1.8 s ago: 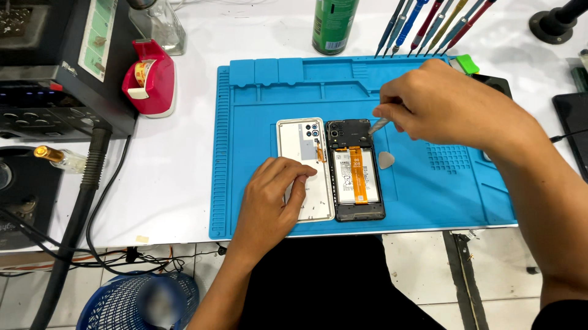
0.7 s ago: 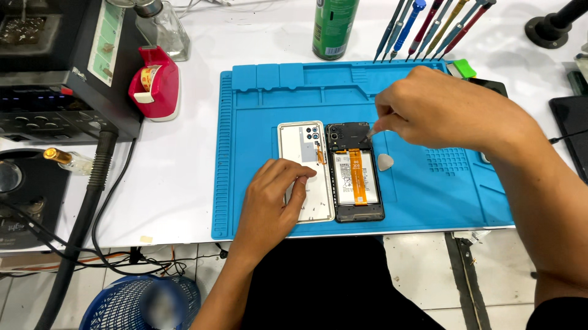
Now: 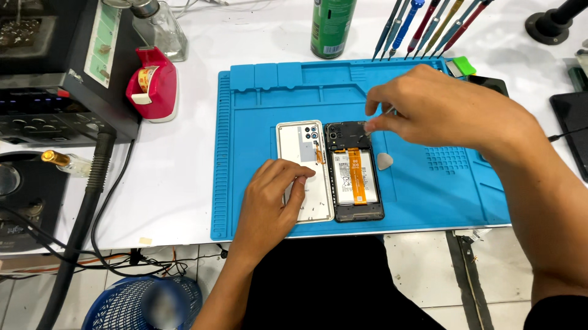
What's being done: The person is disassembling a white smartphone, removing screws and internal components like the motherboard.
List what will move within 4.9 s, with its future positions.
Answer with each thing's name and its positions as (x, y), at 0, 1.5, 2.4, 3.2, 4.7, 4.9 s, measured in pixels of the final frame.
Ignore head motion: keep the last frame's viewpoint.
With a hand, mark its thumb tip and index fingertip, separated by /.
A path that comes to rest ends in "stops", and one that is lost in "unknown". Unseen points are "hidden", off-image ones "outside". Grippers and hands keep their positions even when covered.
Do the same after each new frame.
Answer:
silver precision screwdriver: (383, 116) (390, 121) (390, 124) (396, 139) (407, 153) (383, 172)
left hand: (303, 178)/(312, 174) (302, 179)/(312, 174) (306, 179)/(311, 174) (306, 179)/(312, 174) (307, 179)/(311, 169) (314, 184)/(311, 170)
right hand: (378, 123)/(373, 126) (383, 132)/(378, 128) (395, 125)/(387, 127) (400, 148)/(386, 137) (410, 155)/(400, 147) (394, 171)/(381, 166)

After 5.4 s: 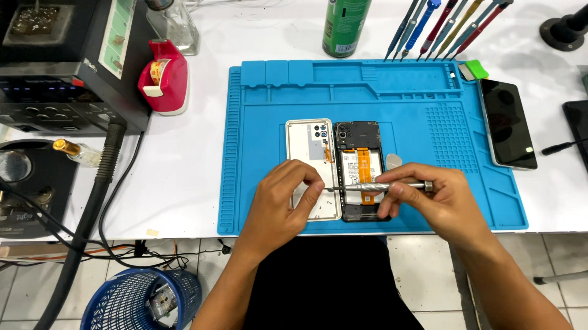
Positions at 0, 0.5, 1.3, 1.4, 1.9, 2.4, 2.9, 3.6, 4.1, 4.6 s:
silver precision screwdriver: (379, 187) (390, 143) (366, 133) (355, 136) (344, 134) (347, 134) (347, 134) (350, 137) (351, 133) (356, 128)
left hand: (323, 184)/(321, 189) (308, 178)/(315, 180) stops
right hand: (392, 185)/(379, 181) (397, 140)/(395, 141) (370, 127)/(371, 130) (353, 127)/(371, 133) (339, 124)/(358, 134) (345, 124)/(380, 135) (348, 124)/(364, 129) (354, 124)/(364, 126) (350, 122)/(355, 123) (358, 139)/(342, 128)

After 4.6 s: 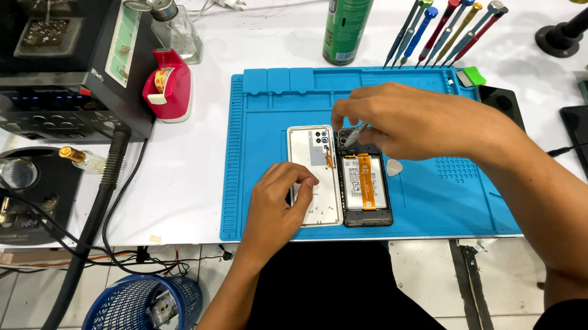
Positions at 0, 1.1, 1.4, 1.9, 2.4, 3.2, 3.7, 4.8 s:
silver precision screwdriver: (356, 133) (373, 135) (383, 137) (385, 147) (367, 174) (387, 118) (371, 112) (362, 109)
left hand: (309, 180)/(313, 184) (313, 181)/(318, 172) (310, 180)/(315, 174) (312, 181)/(315, 170) (319, 183)/(317, 187) (313, 180)/(315, 182) stops
right hand: (359, 144)/(343, 133) (384, 137)/(367, 131) (392, 141)/(373, 135) (393, 148)/(378, 142) (376, 171)/(359, 169) (393, 115)/(394, 114) (365, 99)/(381, 107) (364, 104)/(368, 105)

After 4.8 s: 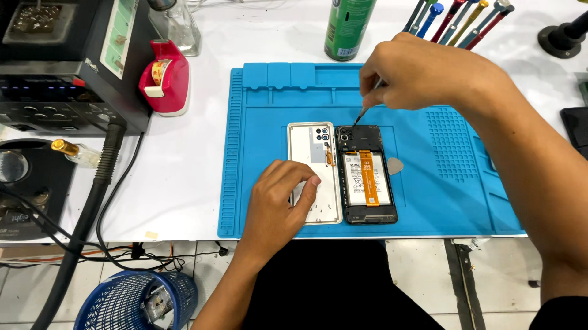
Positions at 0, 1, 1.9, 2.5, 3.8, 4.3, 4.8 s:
silver precision screwdriver: (367, 106) (368, 105) (372, 106) (374, 108) (363, 152) (407, 105) (406, 106)
left hand: (316, 179)/(316, 179) (316, 179)/(315, 180) (317, 179)/(316, 181) (318, 179)/(317, 181) (326, 184)/(321, 184) (327, 187)/(325, 173) (350, 225)/(358, 203)
right hand: (369, 101)/(373, 102) (363, 99)/(369, 100) (380, 97)/(373, 108) (375, 100)/(375, 106) (370, 148)/(356, 152) (412, 95)/(415, 100) (409, 98)/(410, 101)

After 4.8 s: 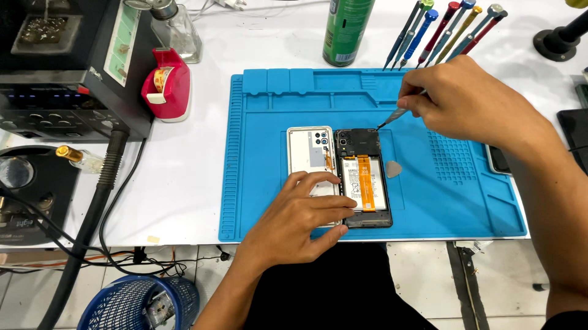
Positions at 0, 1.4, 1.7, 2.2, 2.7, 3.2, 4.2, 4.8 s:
right hand: (405, 103)/(406, 105) (403, 102)/(395, 111) (387, 104)/(405, 115) (401, 101)/(399, 110) (400, 106)/(389, 105) (385, 109)/(398, 109) (406, 104)/(393, 110) (399, 107)/(400, 109)

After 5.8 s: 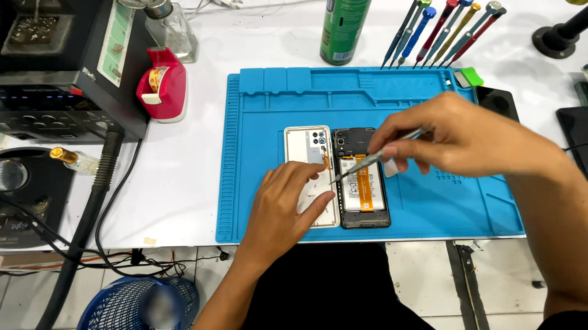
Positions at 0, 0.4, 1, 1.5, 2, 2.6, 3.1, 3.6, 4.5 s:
silver precision screwdriver: (377, 156) (385, 117) (357, 111) (350, 108) (346, 104) (345, 114) (345, 113) (346, 108) (350, 112)
left hand: (330, 195)/(326, 171) (323, 189)/(323, 180) (348, 226)/(345, 205) stops
right hand: (387, 151)/(373, 153) (382, 123)/(382, 121) (359, 104)/(360, 105) (337, 95)/(362, 104) (341, 112)/(345, 108) (335, 104)/(365, 110) (344, 101)/(350, 110) (350, 102)/(344, 108) (347, 105)/(357, 108)

